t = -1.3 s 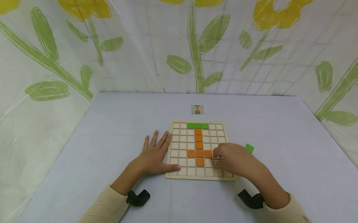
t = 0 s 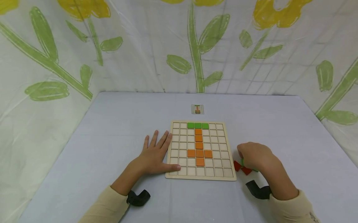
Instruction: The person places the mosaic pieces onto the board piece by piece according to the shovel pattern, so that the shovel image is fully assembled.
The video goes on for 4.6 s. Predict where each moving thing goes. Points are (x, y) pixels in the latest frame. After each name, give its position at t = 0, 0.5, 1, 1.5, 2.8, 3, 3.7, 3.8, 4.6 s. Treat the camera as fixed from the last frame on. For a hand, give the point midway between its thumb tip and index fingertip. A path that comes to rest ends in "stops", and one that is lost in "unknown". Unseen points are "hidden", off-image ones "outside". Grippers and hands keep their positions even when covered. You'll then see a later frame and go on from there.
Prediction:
green square tile: (243, 162) (243, 164) (244, 164) (245, 164) (237, 158) (237, 159) (229, 157) (226, 157) (215, 158)
right hand: (242, 162) (243, 164) (243, 163) (245, 160) (237, 157) (236, 157) (228, 156) (225, 155) (214, 156)

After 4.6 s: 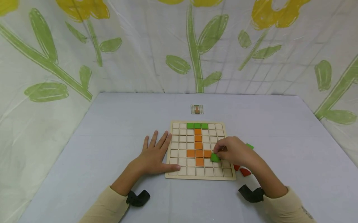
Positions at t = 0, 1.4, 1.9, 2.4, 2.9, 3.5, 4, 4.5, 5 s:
green square tile: (215, 158) (192, 160) stops
right hand: (214, 156) (190, 160) (189, 161) (190, 163) (190, 164) (204, 159) (247, 147) stops

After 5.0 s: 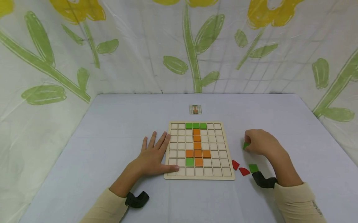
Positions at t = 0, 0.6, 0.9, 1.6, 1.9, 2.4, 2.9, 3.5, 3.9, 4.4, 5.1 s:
green square tile: (246, 146) (245, 147) (243, 147) (240, 148) (238, 148) (234, 150) (228, 151) (223, 154) (220, 156) (215, 159) (208, 162)
right hand: (246, 148) (244, 146) (243, 146) (239, 146) (238, 147) (233, 148) (228, 150) (222, 152) (219, 154) (213, 157) (206, 160)

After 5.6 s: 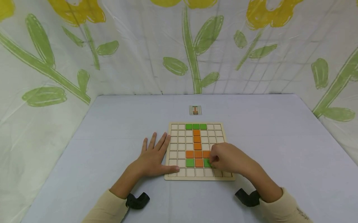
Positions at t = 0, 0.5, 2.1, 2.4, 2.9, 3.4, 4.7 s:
green square tile: hidden hidden (240, 161) (242, 162) (243, 167) (236, 168) (201, 170)

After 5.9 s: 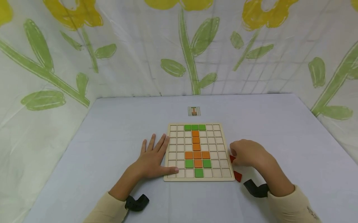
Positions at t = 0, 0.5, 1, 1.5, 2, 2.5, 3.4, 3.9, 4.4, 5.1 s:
red quarter-circle tile: (232, 159) (232, 155) (232, 153) (229, 152) (222, 155) (213, 162) (193, 175) (189, 172) stops
red quarter-circle tile: (238, 177) (238, 177) (238, 177) (238, 177) (238, 177) (238, 177) (238, 177) (238, 177) (237, 178) (243, 161)
right hand: (234, 161) (232, 159) (231, 156) (225, 155) (219, 160) (210, 166) (190, 179) (188, 176) (233, 170) (240, 156)

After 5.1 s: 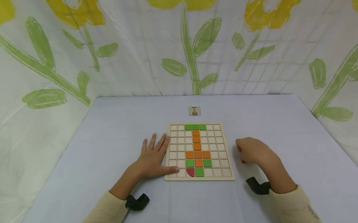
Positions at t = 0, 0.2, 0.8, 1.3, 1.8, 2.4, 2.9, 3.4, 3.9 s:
red quarter-circle tile: (244, 161) (242, 157) (238, 155) (234, 153) (235, 153) (222, 162) (211, 169) (206, 170) hidden
right hand: (240, 156) (239, 154) (235, 156) (233, 158) (232, 158) (219, 167) (206, 173) (203, 173) (208, 175)

